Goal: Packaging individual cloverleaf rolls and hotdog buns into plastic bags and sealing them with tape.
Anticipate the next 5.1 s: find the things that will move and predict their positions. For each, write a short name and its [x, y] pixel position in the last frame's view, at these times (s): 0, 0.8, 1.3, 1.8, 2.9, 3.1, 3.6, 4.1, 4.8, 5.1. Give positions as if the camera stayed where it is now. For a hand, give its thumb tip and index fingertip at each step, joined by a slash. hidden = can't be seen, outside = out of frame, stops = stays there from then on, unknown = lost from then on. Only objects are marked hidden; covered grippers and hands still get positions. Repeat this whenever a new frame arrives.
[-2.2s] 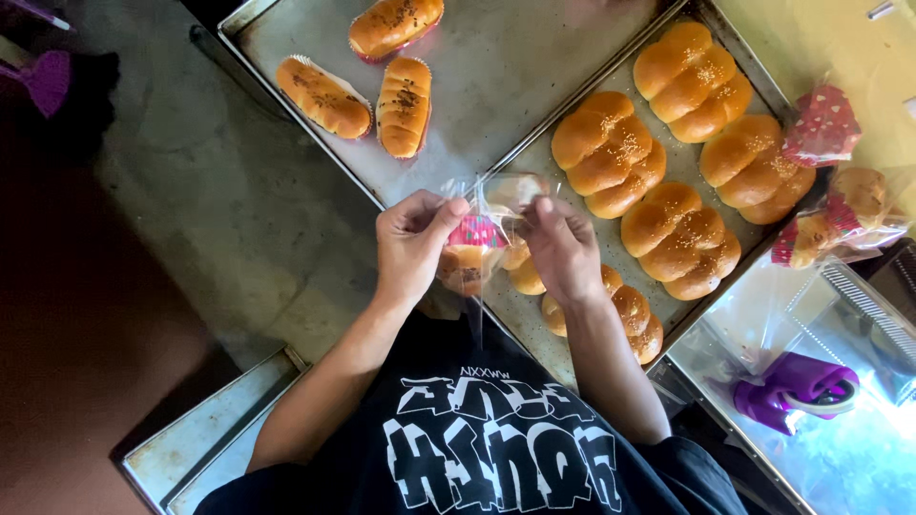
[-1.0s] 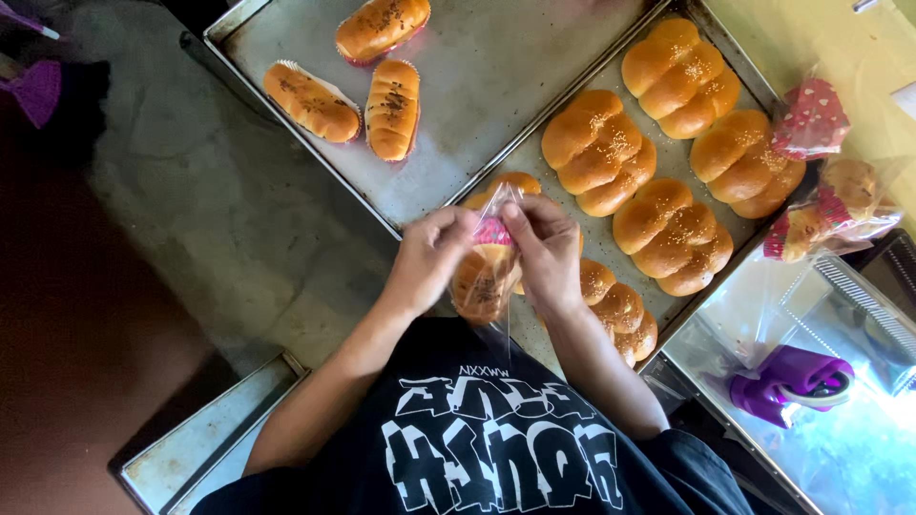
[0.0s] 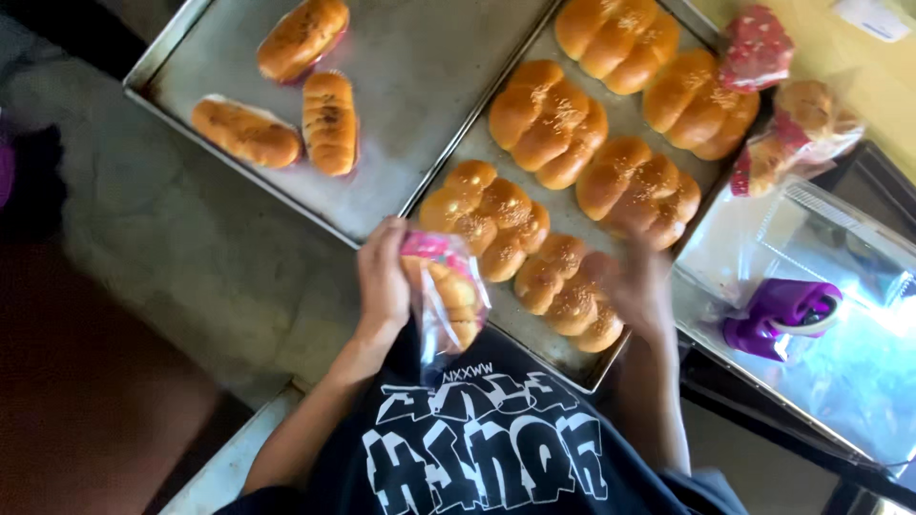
hotdog bun in clear bag: [444, 290] [365, 280] [357, 288] [349, 293] [381, 357] [385, 369] [392, 366] [518, 228] [841, 268] [841, 268]
purple tape dispenser: [783, 316] [802, 334] [524, 101] [419, 99] [427, 101] stops
bagged pastry in red dotted liner: [756, 50] [756, 50] [756, 50] [756, 50] [756, 50] [756, 50] [756, 50] [756, 50] [776, 43] [811, 52]
left hand: [396, 225]/[412, 241] [293, 222]/[314, 236] [283, 228]/[310, 241] [261, 239]/[292, 248] [311, 285]/[357, 320] [317, 307]/[369, 341] [354, 300]/[379, 339] [400, 220]/[424, 215] [381, 259]/[388, 243] [382, 257]/[387, 241]
right hand: [590, 262]/[625, 249] [789, 350]/[807, 371] [547, 157]/[575, 137] [436, 109]/[450, 122] [465, 224]/[469, 246] [437, 338]/[437, 351] [412, 344]/[432, 331] [549, 257]/[554, 250] [747, 70]/[827, 55] [806, 51]/[842, 40]

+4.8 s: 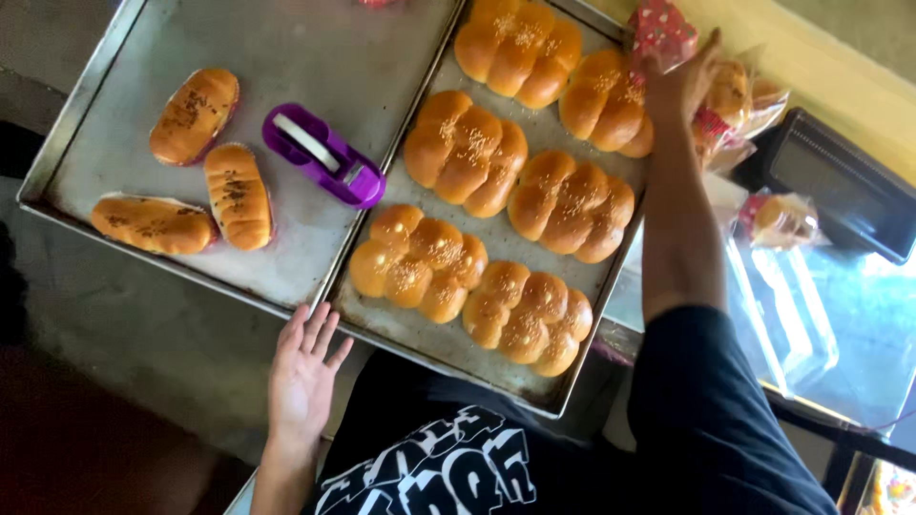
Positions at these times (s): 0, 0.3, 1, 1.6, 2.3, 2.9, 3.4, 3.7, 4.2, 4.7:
bagged pastry in red dotted liner: [663, 34] [695, 41] [733, 188] stops
clear plastic bag: hidden hidden hidden [675, 264] [405, 381] [296, 306] [298, 372] [300, 363] [273, 363] [210, 390]
left hand: [296, 331]/[305, 311] [296, 330]/[304, 309] [318, 321]/[324, 297] [313, 333]/[320, 314] [372, 422]/[394, 354] [256, 377]/[234, 341] [269, 361]/[264, 353] [269, 377]/[255, 363] [165, 384]/[178, 336] [131, 393]/[191, 332]
right hand: [648, 61]/[720, 35] [696, 36]/[728, 20] [650, 291]/[657, 269] [656, 283]/[664, 285] [429, 383]/[432, 377] [381, 285]/[382, 280] [368, 399]/[300, 350] [364, 416]/[277, 317] [361, 413]/[283, 305] [263, 444]/[193, 395]

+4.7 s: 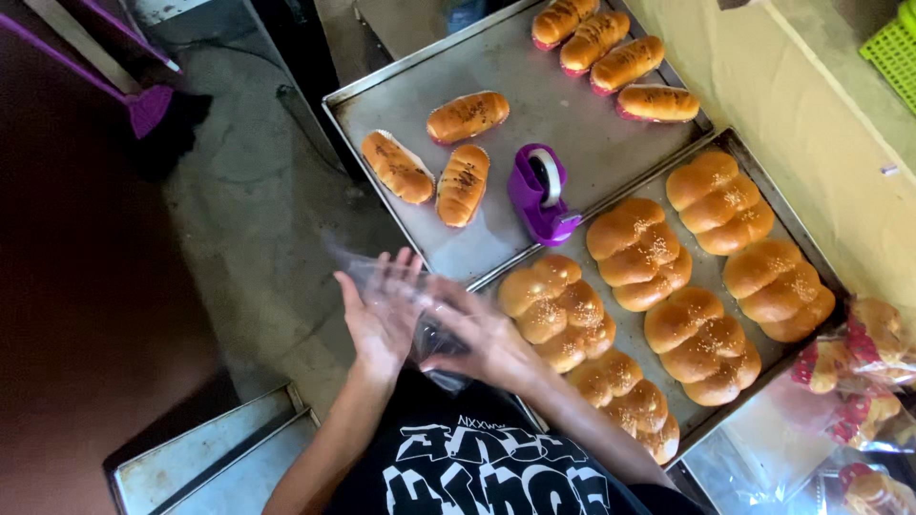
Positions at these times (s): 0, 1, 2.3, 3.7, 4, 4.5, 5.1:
clear plastic bag: [401, 303] [326, 266] [385, 266] [485, 318] [493, 332] [485, 335] [485, 335]
hotdog bun in pink liner: [462, 185] [459, 268] [389, 270] [478, 329] [494, 336] [486, 341] [486, 342]
left hand: [340, 270]/[388, 255] [266, 280]/[288, 249] [310, 274]/[349, 229] [476, 289]/[477, 295] [495, 303]/[493, 302] [466, 278]/[476, 282] [488, 289]/[488, 299]
right hand: [427, 367]/[425, 298] [476, 313]/[476, 258] [426, 374]/[438, 283] [548, 272]/[530, 276] [515, 285]/[503, 290] [515, 291]/[506, 303] [515, 271]/[506, 260]

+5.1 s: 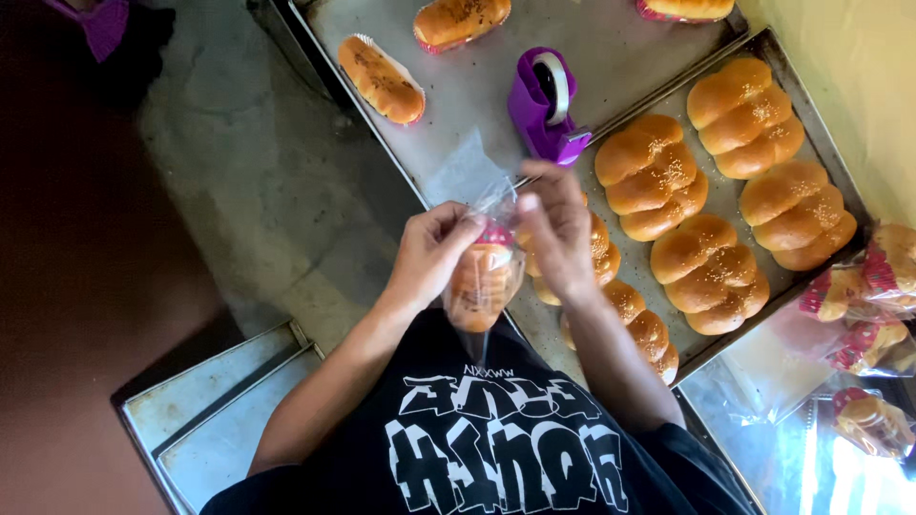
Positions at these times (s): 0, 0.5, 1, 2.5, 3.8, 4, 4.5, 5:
clear plastic bag: [482, 272] [477, 291] [464, 296] [435, 352] [725, 328] outside hidden hidden
hotdog bun in pink liner: [482, 279] [476, 294] [464, 296] [430, 349] [724, 328] [914, 350] hidden hidden
left hand: [486, 222]/[485, 233] [464, 218]/[474, 235] [439, 230]/[451, 256] [423, 262]/[443, 313] [527, 250]/[533, 228] [523, 250]/[532, 229] [505, 269]/[510, 248] [496, 268]/[507, 254]
right hand: [515, 200]/[506, 188] [505, 248]/[496, 241] [583, 150]/[575, 141] [518, 309]/[511, 315] [759, 355]/[726, 351] [858, 385]/[869, 384] [725, 398]/[761, 380] [751, 399]/[759, 396]

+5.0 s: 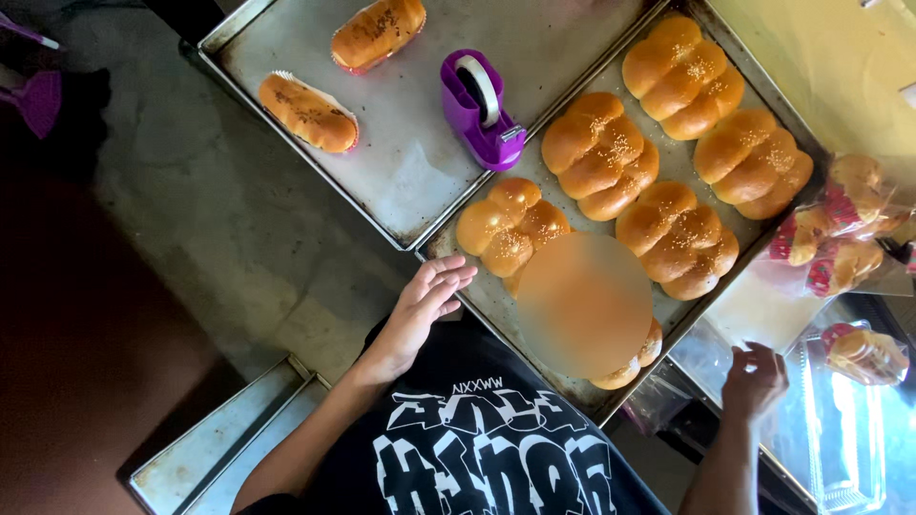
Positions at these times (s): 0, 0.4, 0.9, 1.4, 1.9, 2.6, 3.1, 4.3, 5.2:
clear plastic bag: hidden hidden hidden hidden hidden hidden hidden [732, 369] [512, 245]
left hand: [454, 281]/[465, 263] [487, 290]/[496, 272] [491, 294]/[497, 273] [489, 294]/[498, 278] [481, 284]/[488, 268] [488, 281]/[496, 264] [495, 286]/[506, 271] [511, 292]/[516, 270] [510, 277]/[486, 280]
right hand: [743, 348]/[749, 345] [748, 354]/[744, 349] [703, 367]/[701, 361] [734, 355]/[743, 346] [799, 369]/[795, 369] [731, 368]/[732, 363] [753, 376]/[752, 372] [701, 376]/[703, 378] [564, 244]/[575, 227]

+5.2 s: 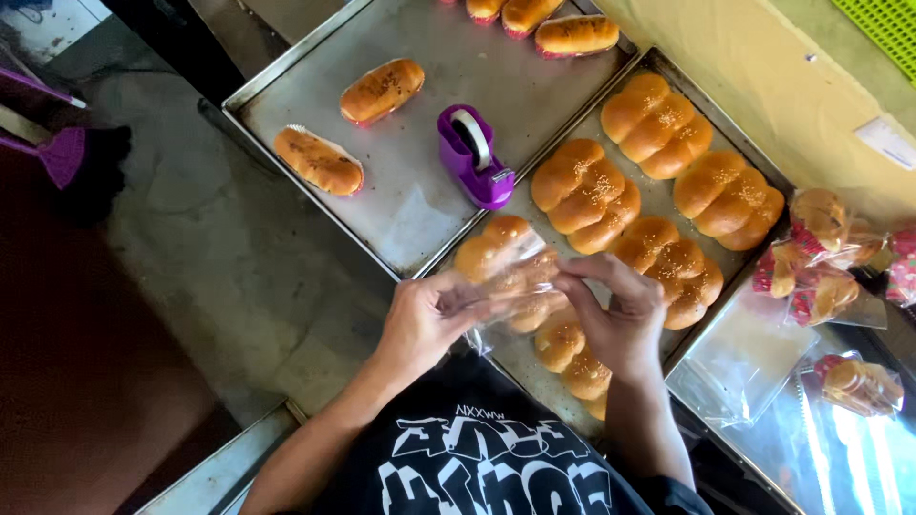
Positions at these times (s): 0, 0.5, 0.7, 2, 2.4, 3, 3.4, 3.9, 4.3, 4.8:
clear plastic bag: [504, 283] [476, 238] [452, 247] [446, 289] [429, 261] [306, 324] [263, 340] [285, 280] [338, 269] [357, 265]
hotdog bun in pink liner: [319, 160] [319, 160] [319, 160] [319, 160] [319, 160] [319, 160] [316, 168] [398, 281] [382, 290] [358, 274]
left hand: [502, 313]/[481, 316] [413, 284]/[395, 253] [404, 275]/[400, 262] [388, 314]/[385, 269] [343, 288]/[354, 274] [262, 320]/[266, 314] [204, 360]/[208, 339] [224, 298]/[239, 266] [256, 256]/[289, 233] [283, 262]/[332, 227]
right hand: [552, 282]/[560, 266] [550, 226]/[549, 220] [538, 239]/[533, 240] [493, 348]/[452, 253] [467, 356]/[442, 225] [353, 325]/[337, 308] [347, 201]/[332, 157] [439, 315]/[421, 264] [428, 323]/[412, 281] [400, 310]/[407, 249]

